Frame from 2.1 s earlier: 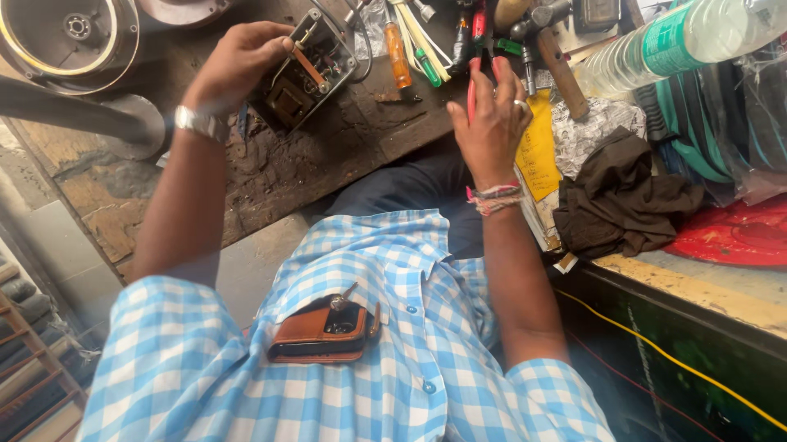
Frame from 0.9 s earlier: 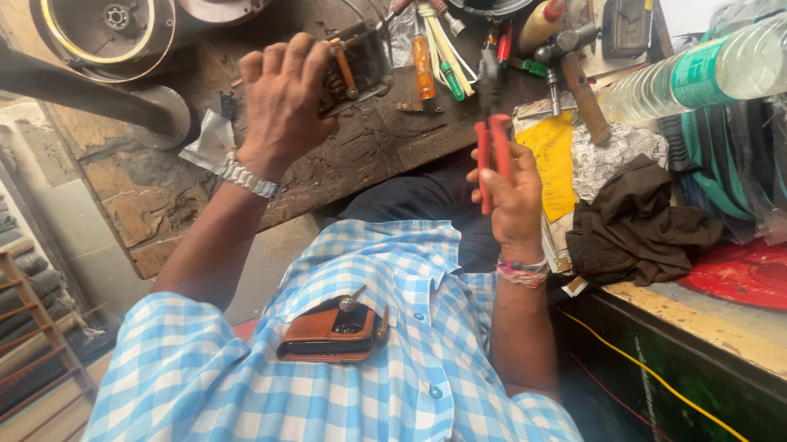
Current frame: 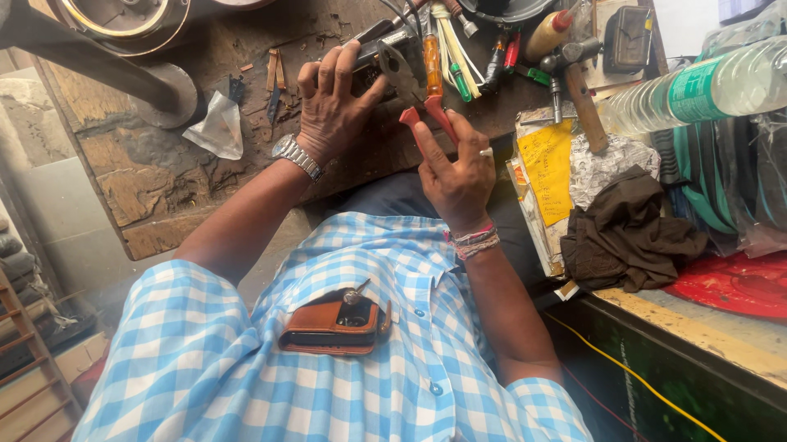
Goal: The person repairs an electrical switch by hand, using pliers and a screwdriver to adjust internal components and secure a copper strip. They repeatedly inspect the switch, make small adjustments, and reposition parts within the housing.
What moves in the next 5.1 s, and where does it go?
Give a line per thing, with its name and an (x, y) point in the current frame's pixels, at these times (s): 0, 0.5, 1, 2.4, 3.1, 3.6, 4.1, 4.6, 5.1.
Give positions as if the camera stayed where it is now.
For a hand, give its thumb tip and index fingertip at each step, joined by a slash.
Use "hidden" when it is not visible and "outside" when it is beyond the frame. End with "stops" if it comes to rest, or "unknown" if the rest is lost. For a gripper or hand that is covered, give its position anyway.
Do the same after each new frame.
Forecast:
open black electrical switch box: (379, 56) (382, 55) (375, 58) (376, 55) (385, 54) (386, 49) (385, 54) (387, 65) (390, 81)
red-handled pliers: (417, 103) (413, 106) (411, 107) (418, 103) (431, 99) (421, 100) (520, 108) (529, 84) (526, 88)
left hand: (360, 88)/(383, 74) (364, 87)/(384, 73) (365, 87)/(383, 73) (370, 87)/(388, 69) (371, 89)/(391, 67) (374, 88)/(392, 69) (389, 107)/(371, 43) (372, 66)/(364, 15) (370, 67)/(363, 44)
right hand: (436, 154)/(418, 120) (429, 155)/(411, 119) (429, 161)/(411, 126) (437, 160)/(416, 118) (446, 156)/(429, 115) (438, 150)/(420, 113) (505, 154)/(520, 117) (503, 128)/(524, 99) (424, 99)/(436, 80)

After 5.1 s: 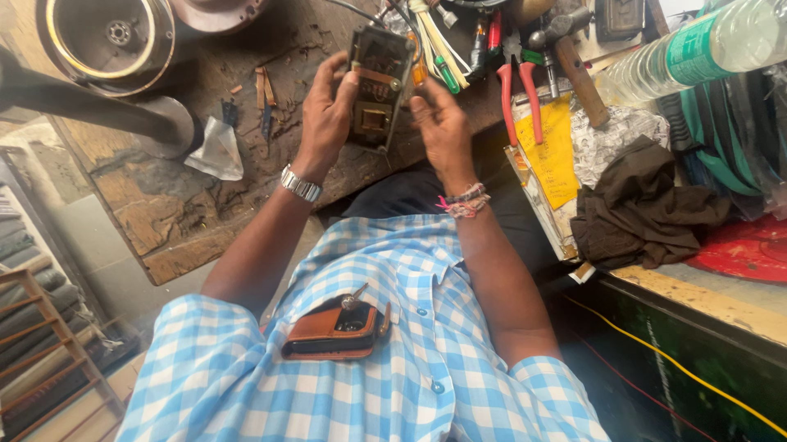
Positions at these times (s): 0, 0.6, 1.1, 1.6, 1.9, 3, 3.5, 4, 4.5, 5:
left hand: (354, 78)/(346, 56) (363, 45)/(354, 33) (357, 49)/(349, 43) (357, 50)/(350, 40) (357, 49)/(349, 46) (355, 48)/(355, 43) (361, 50)/(354, 45) (363, 72)/(358, 73) (354, 68)/(352, 66) (366, 73)/(356, 69)
right hand: (413, 102)/(424, 81) (397, 112)/(402, 81) (394, 112)/(412, 78) (398, 113)/(415, 79) (395, 115)/(414, 78) (397, 114)/(413, 81) (395, 110)/(395, 90) (392, 111)/(392, 93) stops

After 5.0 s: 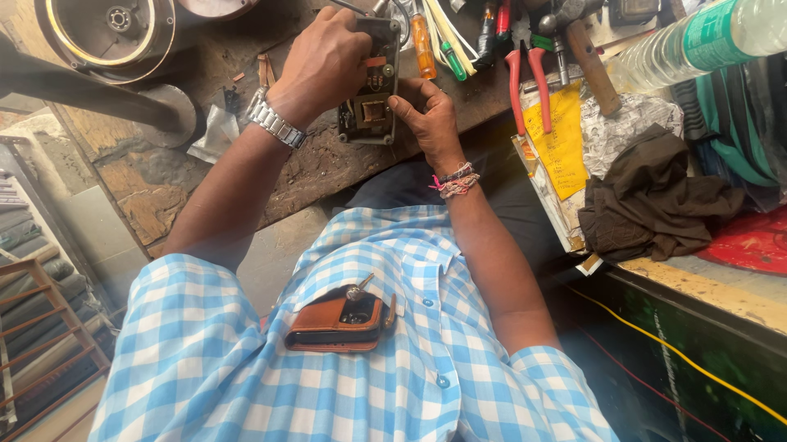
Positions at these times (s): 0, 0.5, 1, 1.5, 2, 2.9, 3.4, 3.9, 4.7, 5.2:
open black electrical switch box: (371, 81) (372, 80) (369, 81) (373, 80) (373, 80) (372, 81) (388, 76) (397, 78) (397, 71) (399, 68)
left hand: (369, 58)/(359, 54) (363, 61)/(363, 60) (363, 62)/(361, 60) (382, 79)/(376, 64) (383, 72)/(377, 69) (382, 74)/(375, 68) (372, 64)/(358, 18) (394, 69)/(382, 24) (387, 72)/(386, 26) (381, 67)/(381, 24)
right hand: (391, 100)/(393, 82) (391, 101)/(392, 83) (390, 100)/(391, 82) (391, 100)/(392, 84) (391, 101)/(393, 86) (390, 102)/(392, 87) (408, 89)/(398, 82) (415, 89)/(403, 78) (419, 90)/(431, 69) (410, 82)/(414, 66)

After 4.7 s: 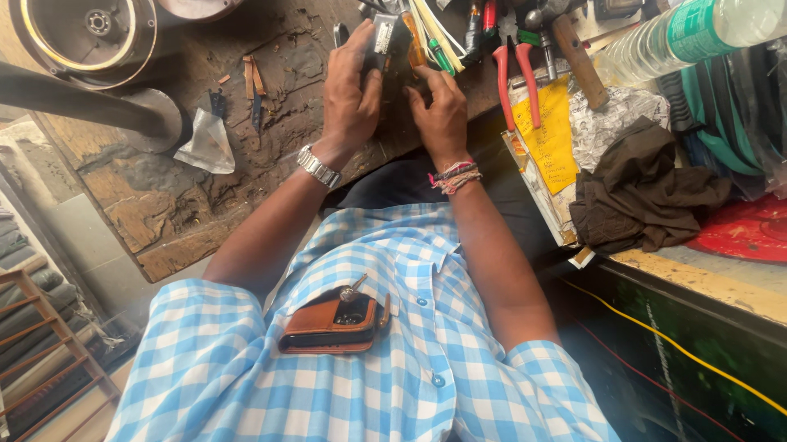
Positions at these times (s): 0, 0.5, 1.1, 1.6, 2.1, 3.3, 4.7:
right hand: (407, 89)/(418, 68) (397, 81)/(401, 65) (396, 80)/(404, 62) (397, 79)/(406, 63) (400, 80)/(402, 61) (412, 61)/(407, 54) (398, 82)/(410, 73)

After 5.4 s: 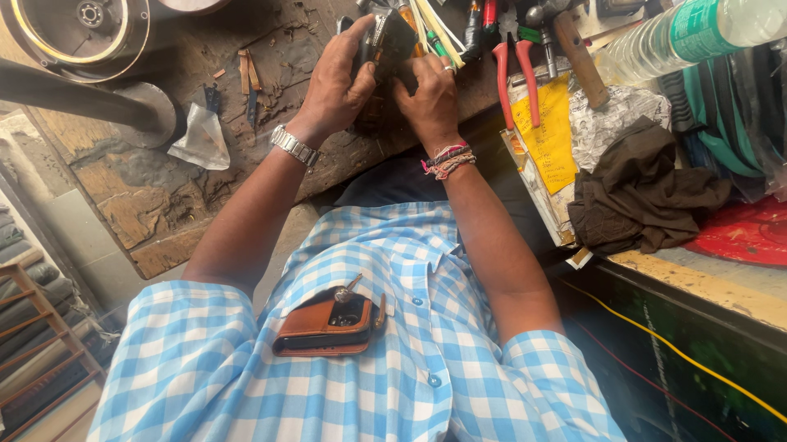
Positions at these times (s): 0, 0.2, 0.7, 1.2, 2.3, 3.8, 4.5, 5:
open black electrical switch box: (384, 68) (384, 68) (384, 68) (385, 68) (385, 67) (371, 58) (364, 47) (344, 41)
left hand: (368, 70)/(366, 18) (368, 70)/(366, 17) (368, 70)/(368, 17) (368, 70)/(367, 17) (368, 69)/(367, 16) (336, 30)/(333, 13) (322, 17)/(325, 4) (304, 18)/(313, 8)
right hand: (395, 80)/(406, 69) (395, 79)/(406, 67) (395, 80)/(407, 69) (398, 81)/(401, 58) (394, 83)/(409, 60) (398, 109)/(412, 66) (392, 90)/(407, 48) (377, 81)/(387, 44)

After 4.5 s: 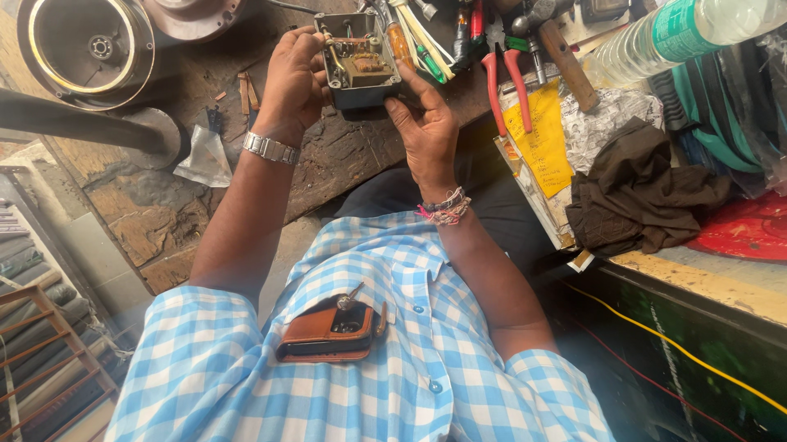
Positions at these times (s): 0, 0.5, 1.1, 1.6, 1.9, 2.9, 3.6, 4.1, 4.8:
open black electrical switch box: (358, 64) (338, 59) (360, 74) (358, 83) (358, 82) (359, 83) (365, 84) stops
left hand: (317, 38)/(320, 25) (300, 39)/(309, 30) (330, 74)/(321, 40) (342, 80)/(332, 45) (345, 82)/(337, 44) (346, 97)/(340, 71) (356, 74)/(357, 63) (363, 69)/(362, 60) (364, 63)/(366, 64)
right hand: (386, 103)/(399, 63) (371, 95)/(379, 60) (396, 114)/(398, 86) (394, 118)/(395, 91) (395, 116)/(396, 88) (393, 116)/(395, 93) (393, 117)/(397, 92) (376, 75)/(377, 47) (380, 76)/(380, 44)

